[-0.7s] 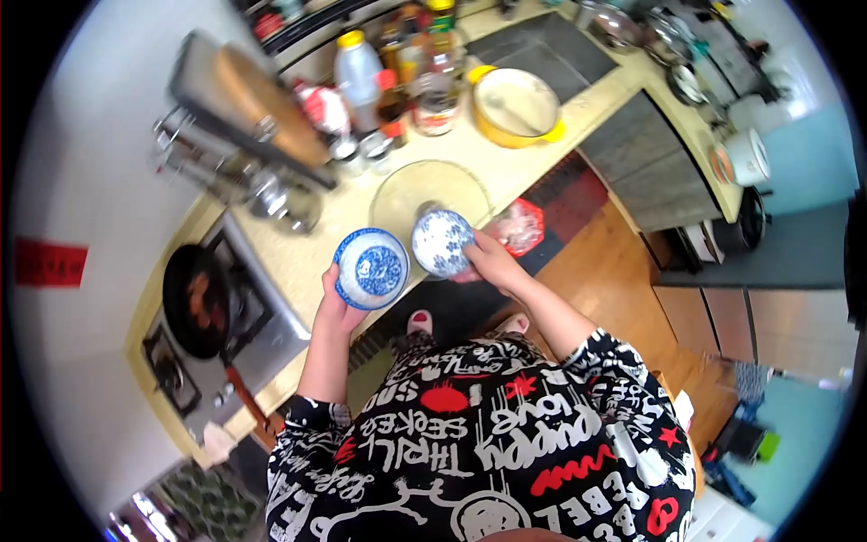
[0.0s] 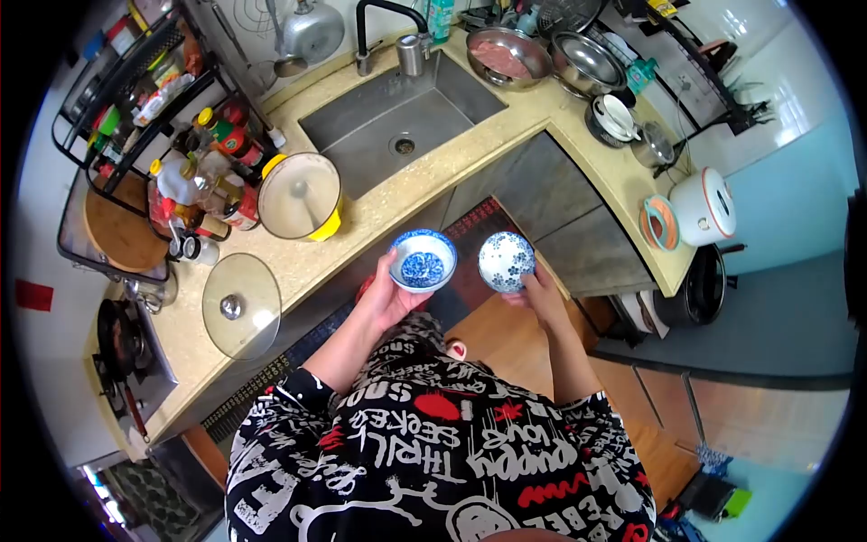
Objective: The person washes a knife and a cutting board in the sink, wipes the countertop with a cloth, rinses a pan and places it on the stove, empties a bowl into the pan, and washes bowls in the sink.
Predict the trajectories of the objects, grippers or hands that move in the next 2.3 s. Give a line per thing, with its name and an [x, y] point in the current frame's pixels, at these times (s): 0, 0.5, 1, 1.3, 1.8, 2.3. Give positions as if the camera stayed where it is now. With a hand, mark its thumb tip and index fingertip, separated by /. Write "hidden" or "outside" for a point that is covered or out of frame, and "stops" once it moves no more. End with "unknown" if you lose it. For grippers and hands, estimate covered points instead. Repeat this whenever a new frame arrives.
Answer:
white bowl with blue rim and blue center: [423, 260] [421, 148] [405, 118] [407, 107] [418, 99] [417, 93]
small white bowl with blue flower pattern: [507, 262] [486, 141] [483, 130] stops
left hand: [392, 246]/[425, 254] [409, 147]/[413, 149] [397, 120]/[392, 119] [398, 108]/[395, 108] [406, 100]/[415, 104] [413, 94]/[422, 92]
right hand: [523, 274]/[518, 257] [502, 140]/[496, 139] [490, 103]/[491, 101] [407, 45]/[399, 38] [384, 44]/[373, 40] [443, 65]/[433, 56]

